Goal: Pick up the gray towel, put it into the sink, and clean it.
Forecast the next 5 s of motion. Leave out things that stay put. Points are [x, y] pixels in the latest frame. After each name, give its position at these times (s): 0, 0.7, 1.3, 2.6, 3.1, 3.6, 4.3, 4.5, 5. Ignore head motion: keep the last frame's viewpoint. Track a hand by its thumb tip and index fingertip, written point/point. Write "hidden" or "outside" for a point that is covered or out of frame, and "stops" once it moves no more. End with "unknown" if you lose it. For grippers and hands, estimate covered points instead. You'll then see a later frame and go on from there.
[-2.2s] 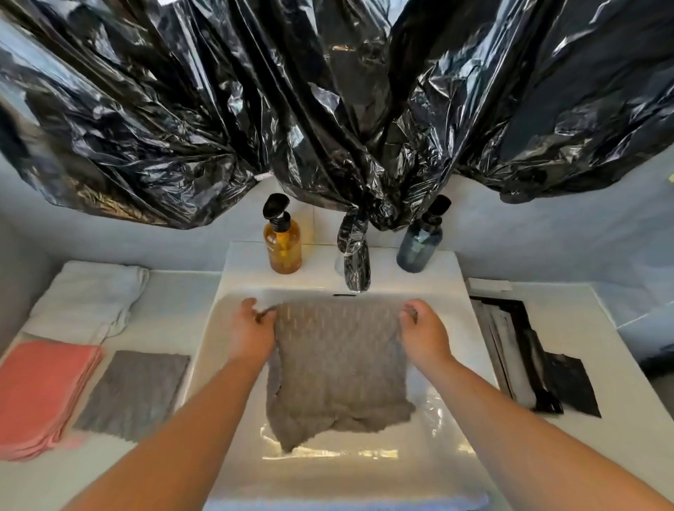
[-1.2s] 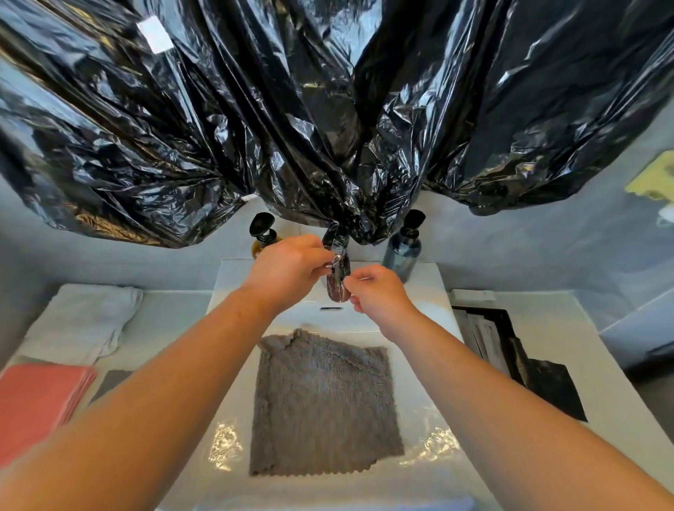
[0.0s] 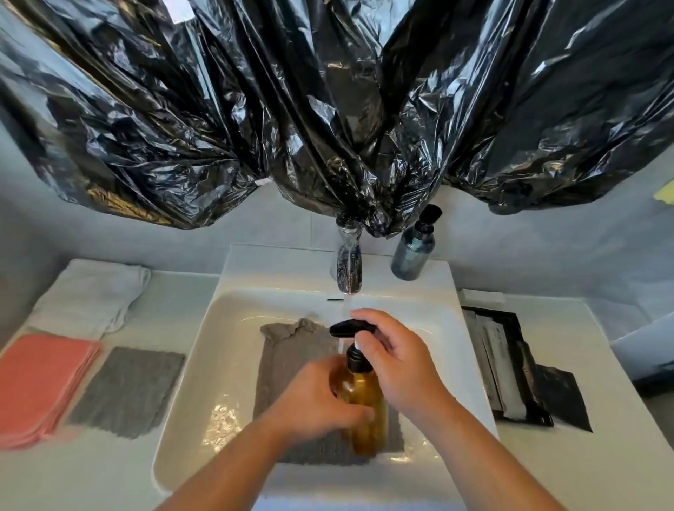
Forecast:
gray towel: [300, 363] [300, 363] [300, 363] [300, 363] [321, 380] [310, 392] [336, 339] [349, 319] [338, 321]
amber soap pump bottle: [361, 400] [353, 447] [386, 446] [269, 270] [270, 251] stops
left hand: [374, 414]/[372, 382] [374, 463]/[370, 430] [399, 456]/[395, 431] [295, 284]/[274, 262] [271, 285]/[248, 269] [300, 346]/[291, 314] [317, 326]/[321, 338] [341, 297]/[344, 314] [336, 319]/[348, 326]
right hand: [357, 330]/[348, 312] [321, 377]/[321, 340] [364, 375]/[364, 338] [388, 361]/[388, 349] [384, 347]/[385, 354] [357, 394]/[370, 392] [363, 368]/[362, 363] [348, 355]/[348, 351] [362, 315]/[349, 323]

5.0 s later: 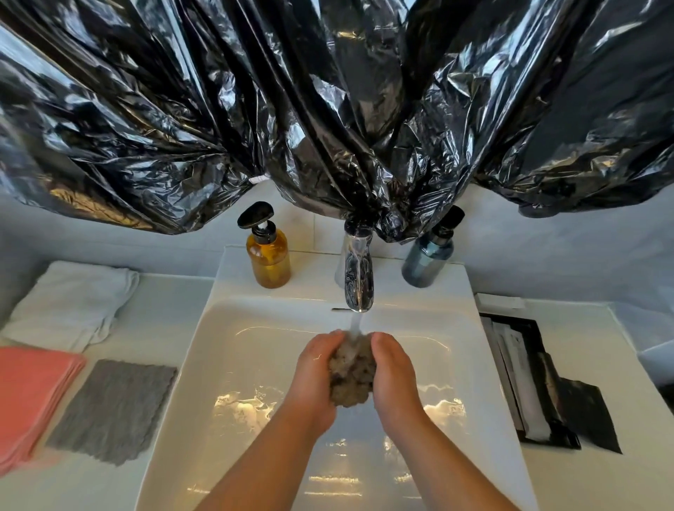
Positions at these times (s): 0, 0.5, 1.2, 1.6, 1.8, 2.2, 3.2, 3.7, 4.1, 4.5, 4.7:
gray towel: [352, 369] [335, 384] [369, 403] [330, 385] [317, 386] [340, 388] [314, 386] [321, 384] [322, 368] [314, 367] [313, 379]
left hand: [343, 337]/[355, 342] [337, 350]/[349, 359] [358, 379]/[378, 395] [300, 352]/[301, 345] [306, 335]/[312, 352] [339, 358]/[350, 372] [307, 329]/[311, 336] [317, 346]/[330, 359] [326, 345]/[321, 362] [317, 326]/[341, 336] [323, 316]/[331, 332]
right hand: [372, 332]/[358, 341] [356, 342]/[343, 362] [376, 371]/[365, 389] [352, 390]/[333, 363] [332, 389]/[321, 397] [364, 337]/[342, 338] [336, 359]/[318, 383] [360, 328]/[345, 352] [356, 325]/[337, 354] [336, 328]/[322, 338] [333, 344]/[310, 356]

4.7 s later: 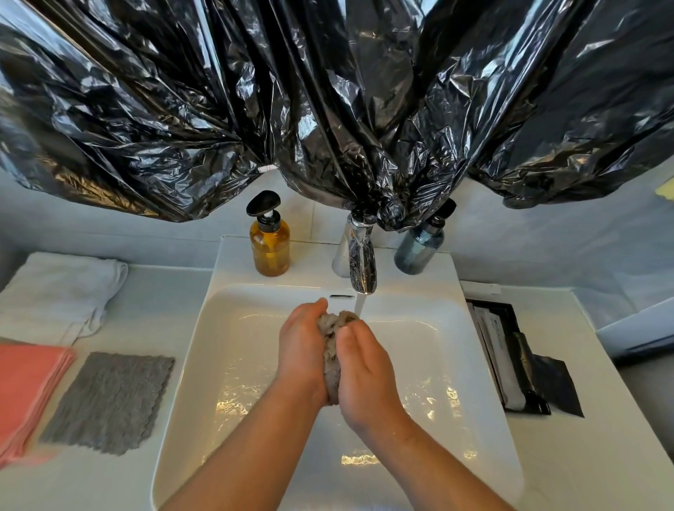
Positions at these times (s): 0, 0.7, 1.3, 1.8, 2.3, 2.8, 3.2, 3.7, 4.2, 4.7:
gray towel: [332, 353] [351, 336] [355, 376] [367, 350] [345, 343] [360, 353] [362, 357] [359, 356] [360, 363] [345, 362]
left hand: [336, 297]/[339, 313] [334, 368]/[338, 336] [355, 358]/[360, 365] [344, 376]/[340, 350] [343, 344]/[336, 345] [319, 371]/[310, 361] [332, 359]/[345, 355] [358, 339]/[370, 356] [350, 342]/[369, 358] [321, 316]/[335, 308]
right hand: [345, 323]/[326, 334] [412, 288]/[390, 286] [380, 312]/[368, 331] [414, 307]/[396, 297] [358, 319]/[349, 337] [407, 324]/[397, 321] [401, 337]/[387, 313] [387, 308]/[374, 321] [378, 321]/[366, 309] [368, 353]/[357, 339]

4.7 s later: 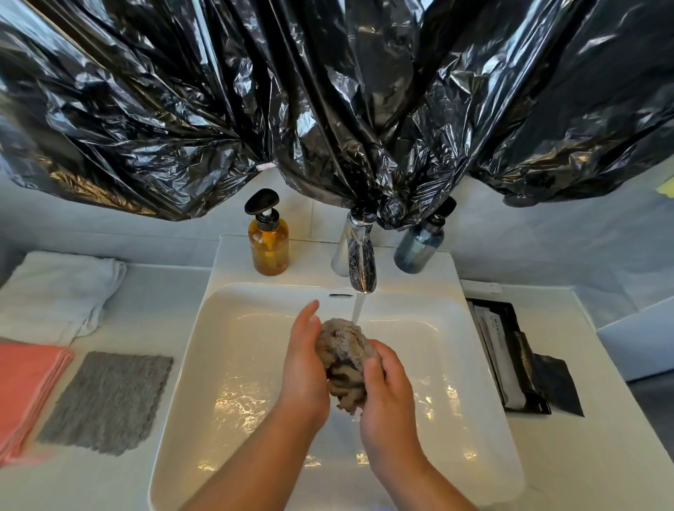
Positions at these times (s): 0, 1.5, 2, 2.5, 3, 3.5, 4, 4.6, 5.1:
gray towel: [344, 361] [348, 352] [355, 358] [351, 348] [342, 344] [348, 348] [353, 344] [344, 330] [348, 338]
left hand: [320, 316]/[334, 308] [327, 305]/[335, 325] [341, 320]/[343, 339] [347, 318]/[359, 342] [331, 304]/[338, 323] [347, 312]/[339, 331] [352, 309]/[363, 339] [340, 300]/[347, 314] [343, 326]/[347, 345]
right hand: [368, 353]/[356, 338] [365, 344]/[352, 345] [366, 323]/[352, 332] [360, 305]/[355, 331] [349, 333]/[342, 350] [363, 318]/[352, 334] [367, 298]/[351, 321] [356, 326]/[346, 331] [358, 306]/[350, 306]

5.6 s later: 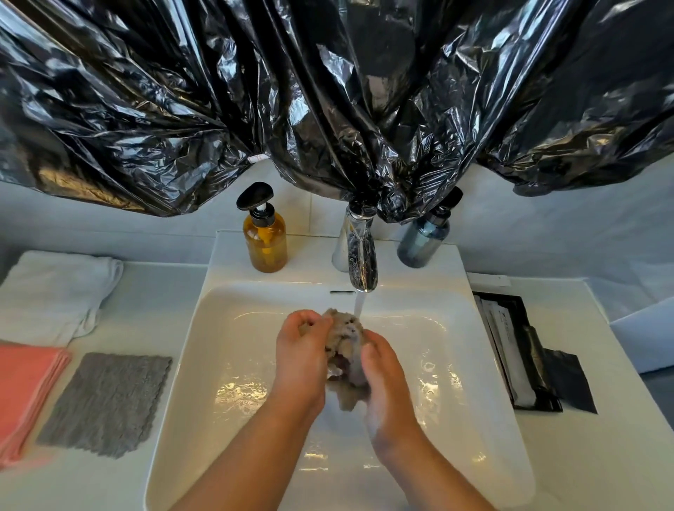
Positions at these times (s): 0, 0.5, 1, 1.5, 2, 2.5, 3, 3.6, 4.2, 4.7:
gray towel: [344, 356] [358, 358] [345, 356] [349, 354] [351, 339] [340, 348] [354, 341] [343, 348] [362, 357] [342, 352]
left hand: [330, 317]/[327, 324] [356, 327]/[358, 346] [318, 295]/[350, 318] [342, 318]/[358, 339] [363, 317]/[365, 328] [328, 336]/[327, 319] [352, 312]/[361, 326] [316, 322]/[326, 314] [363, 321]/[364, 344] [322, 306]/[318, 319]
right hand: [359, 339]/[345, 334] [355, 318]/[352, 333] [363, 348]/[348, 343] [361, 299]/[356, 325] [364, 309]/[349, 325] [354, 328]/[339, 337] [366, 316]/[357, 335] [354, 338]/[340, 331] [373, 306]/[366, 320] [356, 348]/[333, 353]

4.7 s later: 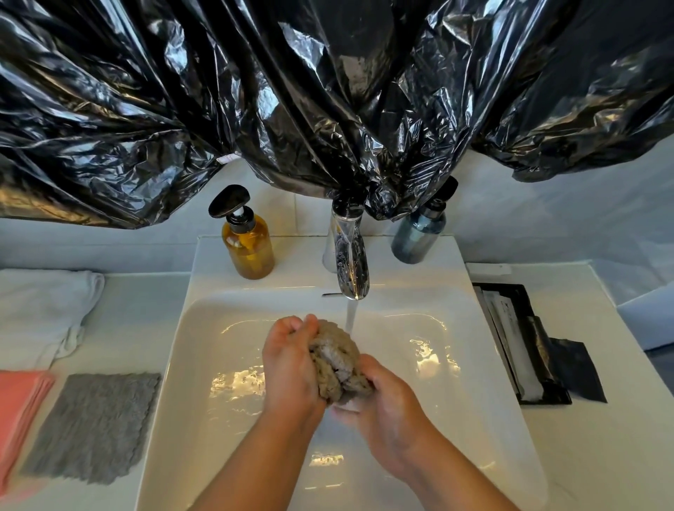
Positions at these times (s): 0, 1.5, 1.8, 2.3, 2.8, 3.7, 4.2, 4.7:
gray towel: [336, 363] [346, 355] [361, 355] [349, 351] [349, 376] [348, 353] [349, 347] [348, 340]
left hand: [312, 315]/[308, 331] [357, 332]/[353, 344] [352, 335]/[354, 346] [350, 333]/[357, 340] [323, 387]/[324, 371] [340, 303]/[342, 325] [353, 299]/[354, 309] [346, 300]/[350, 316]
right hand: [350, 359]/[326, 365] [360, 321]/[354, 349] [378, 303]/[367, 315] [363, 316]/[349, 342] [372, 330]/[370, 348] [366, 320]/[359, 339] [355, 341]/[354, 333] [358, 319]/[346, 322]

